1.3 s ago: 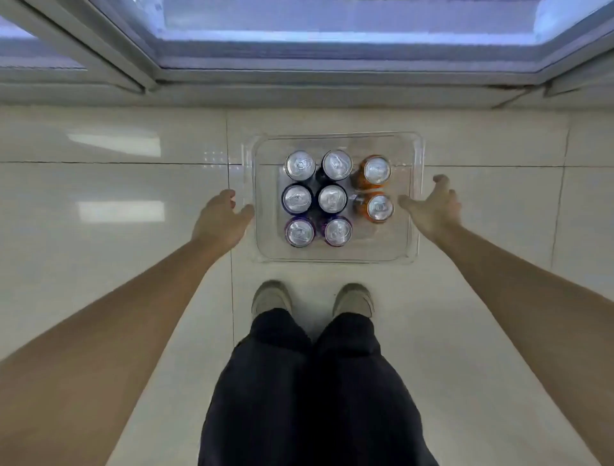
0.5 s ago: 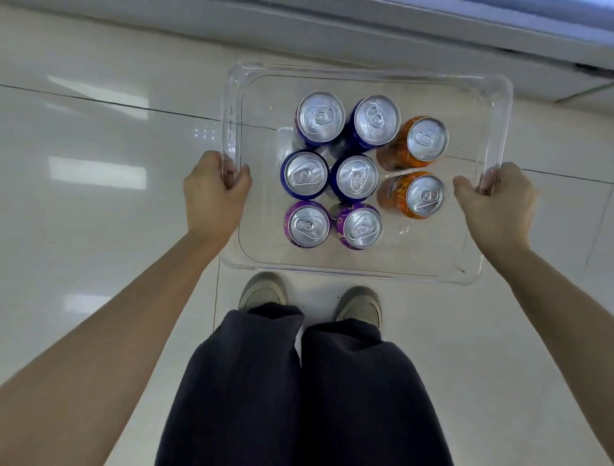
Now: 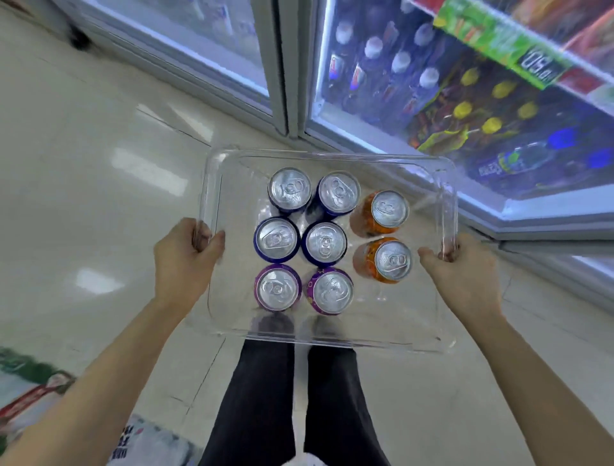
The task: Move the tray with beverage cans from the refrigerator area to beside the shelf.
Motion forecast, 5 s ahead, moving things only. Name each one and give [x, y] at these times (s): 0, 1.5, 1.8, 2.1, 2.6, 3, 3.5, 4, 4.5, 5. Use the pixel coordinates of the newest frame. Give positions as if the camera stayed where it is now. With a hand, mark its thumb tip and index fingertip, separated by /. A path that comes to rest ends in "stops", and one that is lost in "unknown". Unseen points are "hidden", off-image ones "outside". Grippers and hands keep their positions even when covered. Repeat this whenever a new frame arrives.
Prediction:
clear plastic tray: [328, 250] hidden hidden hidden hidden hidden hidden hidden outside outside
purple Mirinda can: [278, 287] hidden hidden hidden hidden hidden hidden outside outside outside
purple Mirinda can: [330, 290] hidden hidden hidden hidden hidden hidden hidden outside outside
short blue Pepsi can: [277, 239] hidden hidden hidden hidden hidden hidden hidden outside outside
short blue Pepsi can: [324, 243] hidden hidden hidden hidden hidden hidden hidden outside outside
tall slim blue Pepsi can: [290, 191] hidden hidden hidden hidden hidden hidden hidden outside outside
tall slim blue Pepsi can: [336, 196] hidden hidden hidden hidden hidden hidden hidden outside outside
orange Mirinda can: [384, 212] hidden hidden hidden hidden hidden hidden hidden outside outside
orange Mirinda can: [387, 260] hidden hidden hidden hidden hidden hidden hidden outside outside

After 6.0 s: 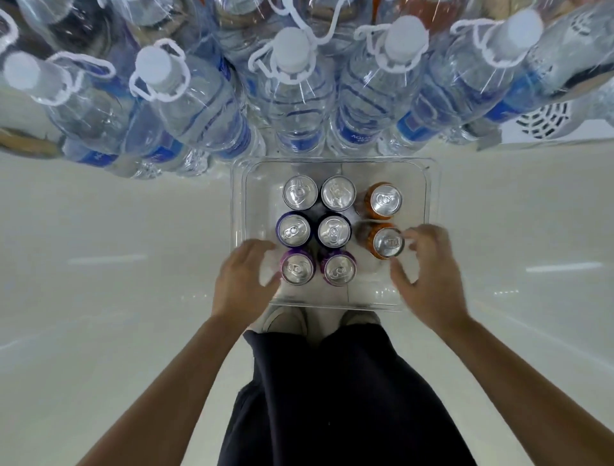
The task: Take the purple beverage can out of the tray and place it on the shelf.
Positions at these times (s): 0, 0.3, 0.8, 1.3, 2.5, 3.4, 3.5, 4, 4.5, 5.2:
purple Mirinda can: [297, 267] [298, 267] [288, 280] hidden hidden hidden hidden hidden hidden hidden
purple Mirinda can: [339, 267] [338, 268] [346, 282] hidden hidden hidden hidden hidden hidden hidden
left hand: [279, 278]/[271, 249] [313, 290]/[285, 250] [308, 298]/[283, 257] unknown
right hand: [381, 266]/[392, 238] [325, 294]/[348, 246] [332, 309]/[350, 254] unknown

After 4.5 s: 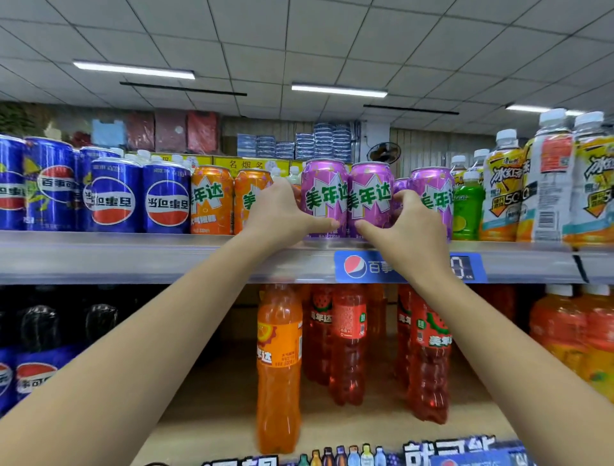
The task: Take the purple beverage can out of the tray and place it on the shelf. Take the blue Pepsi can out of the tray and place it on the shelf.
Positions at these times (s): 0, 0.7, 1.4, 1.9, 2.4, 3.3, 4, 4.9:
left hand: [342, 223]/[314, 204] [335, 223]/[324, 213] outside unknown
right hand: [357, 217]/[392, 199] [391, 231]/[399, 224] outside unknown

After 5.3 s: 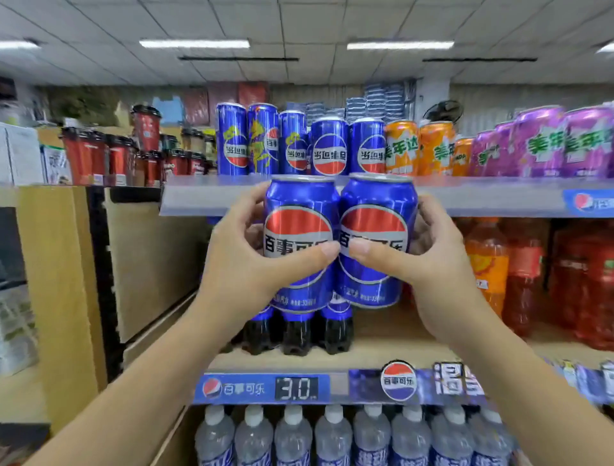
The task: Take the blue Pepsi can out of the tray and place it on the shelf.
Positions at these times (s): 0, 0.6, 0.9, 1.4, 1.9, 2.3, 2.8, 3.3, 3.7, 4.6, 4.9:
short blue Pepsi can: [301, 244] [334, 118] [335, 143] stops
short blue Pepsi can: [375, 240] [384, 116] [382, 139] stops
left hand: [333, 242]/[299, 185] [363, 117]/[326, 85] [361, 139]/[323, 111] [355, 162]/[311, 123] [351, 159]/[312, 125] [391, 316]/[397, 310] outside outside outside outside outside
right hand: [355, 239]/[376, 192] [371, 118]/[382, 100] [370, 140]/[377, 123] [368, 162]/[396, 134] [373, 160]/[397, 133] [461, 301]/[449, 287] outside outside outside outside outside

